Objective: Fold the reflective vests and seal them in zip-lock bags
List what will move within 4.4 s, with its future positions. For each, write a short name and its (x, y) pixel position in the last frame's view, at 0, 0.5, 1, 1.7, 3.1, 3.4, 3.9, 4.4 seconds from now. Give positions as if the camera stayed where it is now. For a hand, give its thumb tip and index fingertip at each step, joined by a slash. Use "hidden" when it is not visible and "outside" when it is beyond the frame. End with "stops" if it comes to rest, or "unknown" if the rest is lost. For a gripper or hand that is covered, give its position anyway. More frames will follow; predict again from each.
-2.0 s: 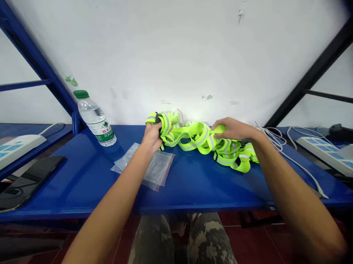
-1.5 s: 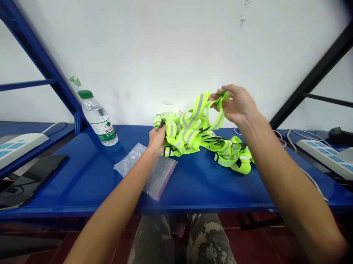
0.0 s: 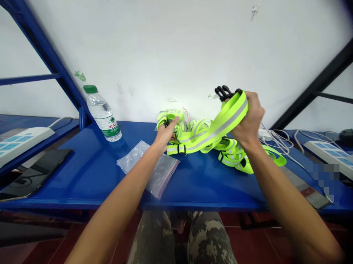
neon yellow reflective strap vest: (203, 133) (199, 135) (198, 138) (193, 143) (195, 143) (195, 143) (194, 140) (205, 129)
left hand: (178, 117)/(174, 122) (175, 106)/(177, 110) (179, 110)/(181, 107) (185, 124)/(183, 122) (190, 129)/(185, 126) (192, 131)/(189, 129) (182, 119)/(181, 114) (173, 111)/(174, 109)
right hand: (228, 107)/(231, 95) (214, 117)/(215, 118) (205, 121)/(205, 122) (197, 136)/(194, 134) (197, 135)/(193, 133) (198, 136)/(195, 133) (202, 140)/(198, 142) (243, 106)/(234, 105)

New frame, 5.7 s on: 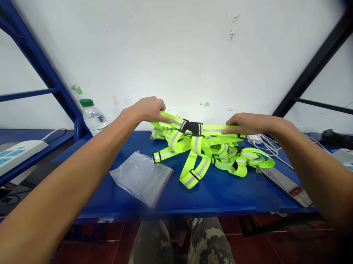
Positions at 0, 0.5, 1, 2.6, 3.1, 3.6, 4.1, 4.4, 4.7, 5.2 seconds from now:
neon yellow reflective strap vest: (193, 141) (199, 129) (192, 130) (192, 132) (192, 150) (190, 148) (190, 143) (189, 144) (190, 144) (194, 144)
left hand: (169, 123)/(158, 117) (166, 117)/(151, 115) (161, 107)/(149, 107) (153, 138)/(164, 134) (183, 174)/(176, 153) (176, 165)/(171, 158) (173, 163)/(168, 155) (171, 164)/(170, 151) (172, 159)/(173, 147) (188, 166)/(187, 159)
right hand: (220, 134)/(236, 134) (236, 112)/(243, 114) (236, 118)/(240, 124) unknown

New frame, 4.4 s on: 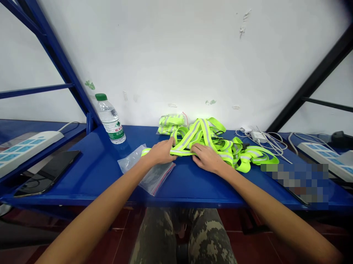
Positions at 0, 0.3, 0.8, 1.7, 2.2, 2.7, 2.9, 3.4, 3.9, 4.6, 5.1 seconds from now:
left hand: (176, 157)/(175, 145) (177, 153)/(178, 142) (192, 160)/(191, 153) (189, 157)/(190, 152) (191, 143)/(194, 144) (189, 147)/(188, 133) (177, 145)/(185, 132) (185, 141)/(185, 138) (179, 149)/(178, 142) (172, 141)/(168, 132) (194, 159)/(189, 142)
right hand: (193, 156)/(191, 154) (197, 156)/(191, 154) (204, 159)/(195, 155) (205, 145)/(199, 149) (193, 152)/(182, 147) (194, 149)/(192, 136) (191, 150)/(187, 143) (189, 152)/(186, 148) (184, 161)/(180, 153) (185, 159)/(182, 151) (187, 159)/(188, 157)

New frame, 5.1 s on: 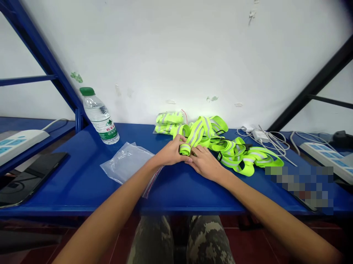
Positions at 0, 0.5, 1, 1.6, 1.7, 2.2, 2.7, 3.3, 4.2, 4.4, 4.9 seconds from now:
neon yellow reflective strap vest: (197, 135) (199, 136) (197, 142) (196, 145) (197, 146) (198, 148) (192, 144) (194, 144) (192, 141) stops
left hand: (194, 162)/(189, 143) (197, 160)/(192, 148) (201, 170)/(199, 155) (209, 182)/(202, 163) (209, 183)/(202, 162) (210, 185)/(202, 162) (210, 185)/(202, 162) (210, 183)/(201, 159) (203, 165)/(195, 156) (203, 166)/(196, 157) (201, 162)/(200, 154)
right hand: (187, 162)/(188, 159) (200, 156)/(194, 153) (205, 133)/(209, 126) (193, 114)/(190, 105) (194, 119)/(191, 111) (191, 124)/(188, 123) (185, 98)/(182, 85) (192, 116)/(190, 117) (200, 152)/(197, 153) (201, 153)/(197, 145) (198, 159)/(193, 145)

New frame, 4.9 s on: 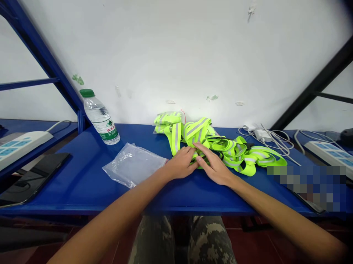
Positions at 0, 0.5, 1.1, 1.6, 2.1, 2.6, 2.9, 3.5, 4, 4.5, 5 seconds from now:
left hand: (201, 162)/(200, 154) (200, 156)/(197, 151) (205, 161)/(203, 152) (208, 177)/(204, 154) (206, 177)/(201, 142) (203, 157)/(197, 156) (199, 149)/(193, 159) (187, 142)/(184, 143) (188, 144)/(184, 150) (186, 146)/(183, 142) (183, 146)/(187, 144)
right hand: (198, 159)/(193, 145) (201, 158)/(196, 156) (199, 167)/(196, 170) (206, 174)/(197, 169) (200, 173)/(193, 165) (203, 157)/(197, 154) (201, 153)/(194, 151) (195, 166)/(191, 156) (197, 158)/(194, 154) (193, 150)/(197, 156) (193, 148)/(191, 149)

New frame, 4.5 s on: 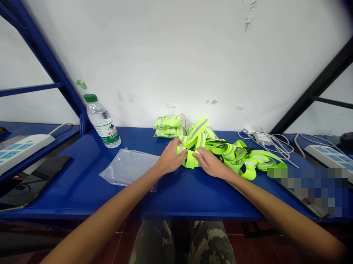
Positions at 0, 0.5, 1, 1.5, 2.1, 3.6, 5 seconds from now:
neon yellow reflective strap vest: (192, 148) (193, 150) (192, 152) (194, 154) (192, 155) (188, 159) (190, 152)
left hand: (186, 149)/(184, 145) (184, 149)/(187, 148) (185, 152)/(186, 149) (189, 147)/(186, 148) (187, 147)/(184, 146) (186, 146)/(183, 142) (189, 159)/(186, 146)
right hand: (194, 154)/(197, 160) (193, 151)/(192, 153) (193, 171)/(189, 160) (195, 152)/(194, 150) (193, 170)/(193, 158) (187, 168)/(187, 152) (185, 163)/(184, 142)

